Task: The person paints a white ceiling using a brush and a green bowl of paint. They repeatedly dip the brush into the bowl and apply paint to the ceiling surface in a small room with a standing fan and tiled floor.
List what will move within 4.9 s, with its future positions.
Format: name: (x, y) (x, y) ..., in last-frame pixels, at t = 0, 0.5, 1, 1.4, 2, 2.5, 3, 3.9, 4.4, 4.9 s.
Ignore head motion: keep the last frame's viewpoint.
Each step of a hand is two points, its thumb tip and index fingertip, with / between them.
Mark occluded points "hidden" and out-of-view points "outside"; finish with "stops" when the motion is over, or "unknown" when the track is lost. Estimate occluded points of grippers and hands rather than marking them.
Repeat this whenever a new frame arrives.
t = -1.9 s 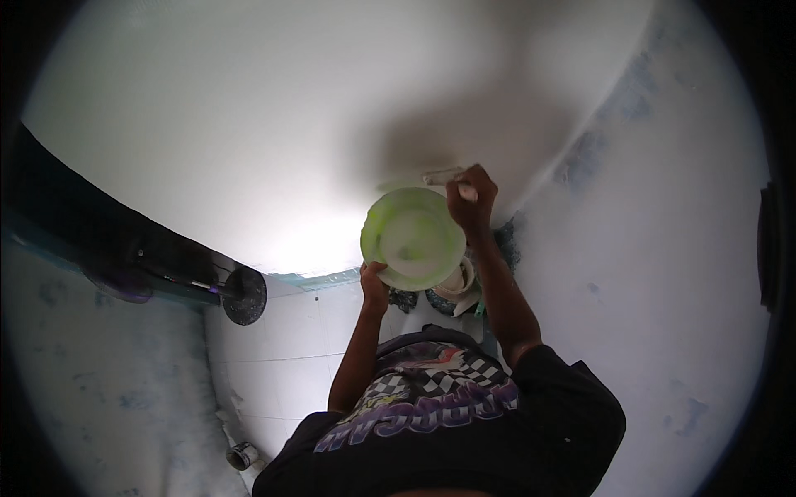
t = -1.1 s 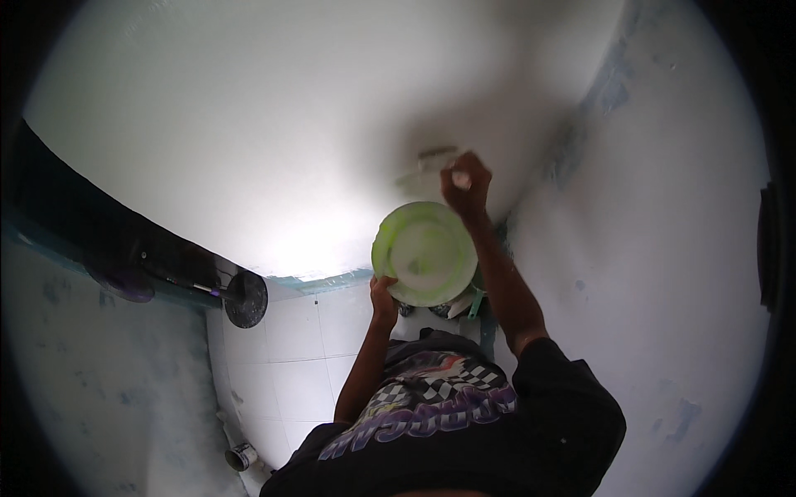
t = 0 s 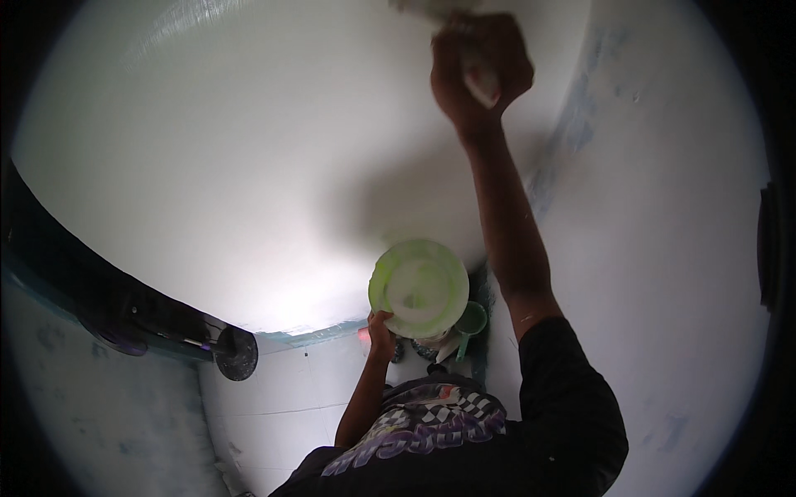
light green plastic bowl: (419, 288) (421, 288) (423, 292) (428, 289) (429, 291) (430, 291) (428, 292) (417, 294) (410, 293) (404, 295)
wide white paintbrush: (455, 27) (452, 54) (444, 211) (501, 40) (541, 15) (477, 208) (500, 166) (457, 219) (447, 228) (442, 182)
right hand: (451, 32)/(454, 29) (464, 34)/(477, 52) (446, 214)/(449, 219) (512, 36)/(520, 51) (528, 24)/(534, 39) (484, 206)/(489, 218) (501, 181)/(498, 184) (465, 217)/(465, 225) (448, 236)/(450, 236) (442, 194)/(446, 196)

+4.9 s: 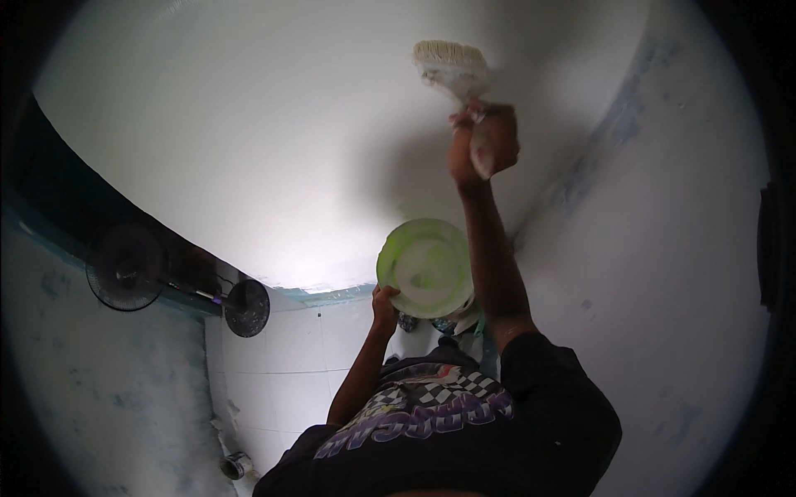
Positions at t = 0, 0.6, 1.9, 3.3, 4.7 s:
light green plastic bowl: (427, 268) (424, 264) (409, 266) (399, 269) (380, 260)
wide white paintbrush: (466, 97) (471, 102) (457, 98) (402, 103) (394, 88)
left hand: (394, 291)/(397, 279) (393, 289)/(395, 273) (381, 287)/(382, 276) (374, 295)/(373, 285) (353, 285)/(353, 273)
right hand: (469, 117)/(474, 120) (467, 126)/(474, 130) (454, 112)/(454, 121) (396, 119)/(402, 122) (392, 104)/(396, 104)

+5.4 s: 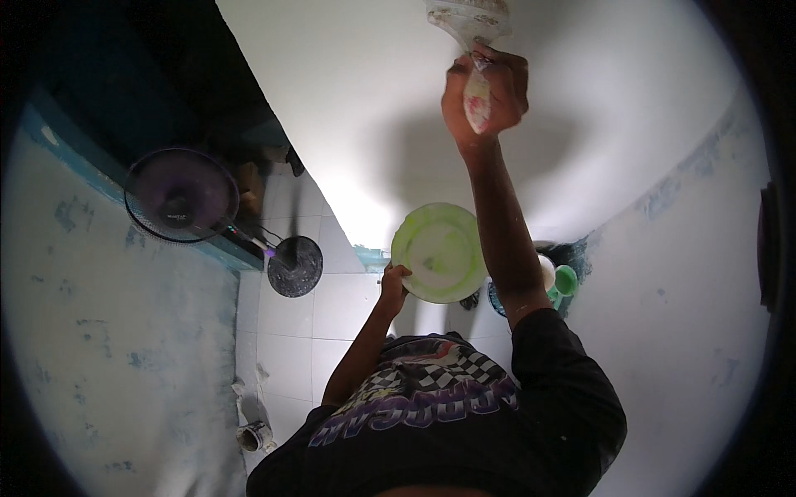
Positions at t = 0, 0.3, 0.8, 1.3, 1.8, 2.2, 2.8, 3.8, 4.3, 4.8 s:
light green plastic bowl: (440, 252) (424, 253) (403, 256) (412, 276) (420, 274) (443, 264) (468, 254) (499, 262) (502, 260) (508, 268)
wide white paintbrush: (474, 46) (408, 175) (364, 60) (355, 111) (394, 186) (446, 128) (526, 59) (522, 155) (578, 97) (536, 153)
left hand: (407, 272)/(409, 258) (389, 269)/(393, 255) (369, 275)/(375, 259) (376, 289)/(383, 275) (384, 288)/(392, 272) (406, 278)/(412, 264) (433, 271)/(437, 258) (469, 282)/(471, 266) (466, 275)/(469, 260) (471, 275)/(474, 263)
right hand: (464, 69)/(470, 69) (411, 172)/(415, 176) (361, 87)/(360, 84) (355, 119)/(360, 126) (401, 183)/(403, 188) (444, 146)/(446, 146) (516, 81)/(523, 93) (518, 164)/(525, 170) (572, 113)/(578, 121) (543, 149)/(549, 158)

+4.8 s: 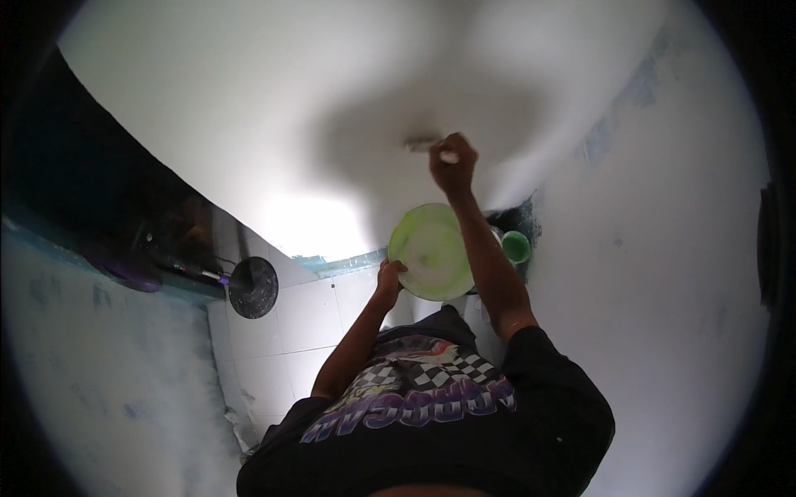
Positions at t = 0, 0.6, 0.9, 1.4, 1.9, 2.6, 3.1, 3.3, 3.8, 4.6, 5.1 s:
light green plastic bowl: (435, 252) (455, 237) (457, 230) (470, 228) (485, 227) (480, 234) (496, 220) (502, 212) (525, 210) (535, 207) (520, 220)
wide white paintbrush: (433, 149) (455, 174) (518, 76) (503, 149) (517, 151) (524, 147) (593, 76) (561, 121) (599, 97) (630, 97) (582, 113)
left hand: (401, 266)/(403, 254) (422, 254)/(421, 245) (428, 248)/(427, 238) (443, 248)/(441, 237) (461, 252)/(457, 239) (452, 255)/(449, 242) (469, 241)/(467, 229) (477, 232)/(474, 221) (502, 226)/(499, 216) (513, 223)/(509, 213) (499, 240)/(494, 230)
right hand: (439, 144)/(446, 151) (463, 165)/(465, 167) (517, 92)/(521, 101) (506, 148)/(512, 153) (518, 156)/(523, 158) (524, 153)/(529, 153) (596, 90)/(592, 90) (562, 131)/(565, 128) (603, 103)/(604, 105) (633, 111)/(631, 110) (584, 116)/(588, 122)

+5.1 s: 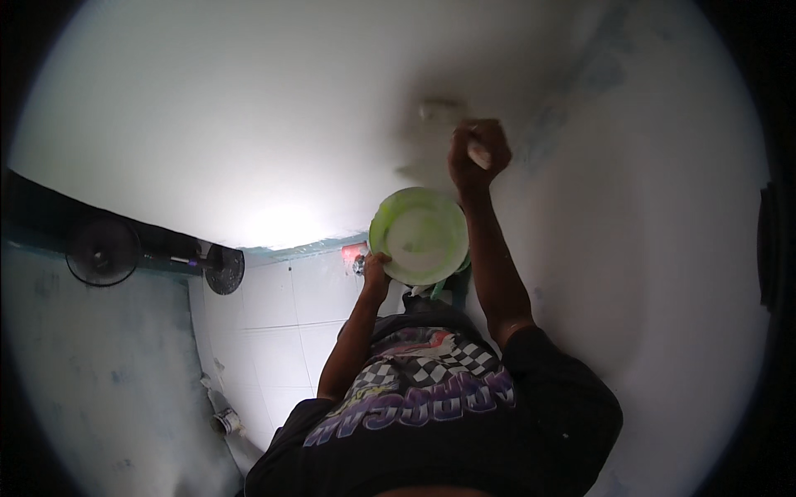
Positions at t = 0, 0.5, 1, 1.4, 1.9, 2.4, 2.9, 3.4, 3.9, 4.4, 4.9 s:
light green plastic bowl: (418, 236) (379, 247) (334, 252) (306, 268) (295, 252) (296, 244) (288, 236) (278, 234) (281, 232) (267, 236) (266, 240)
wide white paintbrush: (459, 127) (386, 195) (322, 137) (285, 145) (278, 194) (200, 141) (160, 128) (162, 128) hidden hidden (91, 129)
left hand: (386, 258)/(389, 245) (350, 271)/(354, 256) (306, 279)/(310, 264) (281, 293)/(286, 276) (274, 281)/(278, 267) (272, 274)/(275, 262) (266, 263)/(271, 248) (258, 263)/(262, 247) (253, 263)/(258, 247) (247, 265)/(252, 250) (244, 268)/(249, 254)
right hand: (463, 130)/(468, 138) (387, 191)/(389, 191) (320, 152)/(323, 152) (286, 148)/(292, 156) (273, 200)/(286, 205) (197, 172)/(214, 162) (166, 148)/(157, 133) (168, 146)/(161, 131) unknown

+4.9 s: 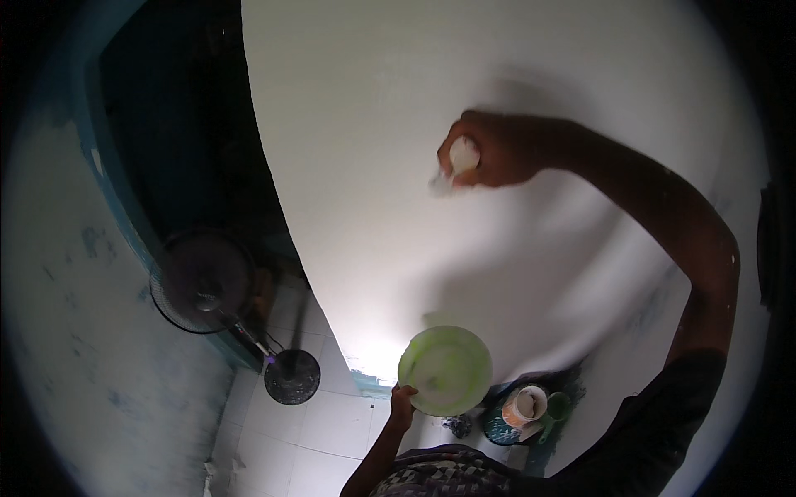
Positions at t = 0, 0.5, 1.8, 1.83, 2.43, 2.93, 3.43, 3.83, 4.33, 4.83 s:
light green plastic bowl: (445, 370) (433, 374) (425, 378) (429, 378) (445, 377) (442, 377) (445, 390) (461, 376) (482, 369) (471, 370)
wide white paintbrush: (455, 168) (419, 88) (365, 107) (375, 148) (413, 7) outside (436, 118) outside (496, 28) (517, 57)
left hand: (413, 391)/(415, 379) (405, 393)/(406, 380) (391, 393)/(395, 381) (393, 393)/(398, 381) (412, 390)/(416, 379) (410, 390)/(414, 380) (409, 400)/(412, 390) (425, 391)/(427, 378) (446, 383)/(451, 372) (437, 386)/(440, 374)
right hand: (463, 167)/(458, 156) (449, 106)/(427, 96) (377, 123)/(365, 121) (385, 163)/(370, 162) (410, 15)/(392, 4) outside (455, 127)/(442, 114) (477, 14)/(467, 2) outside (525, 58)/(515, 49)

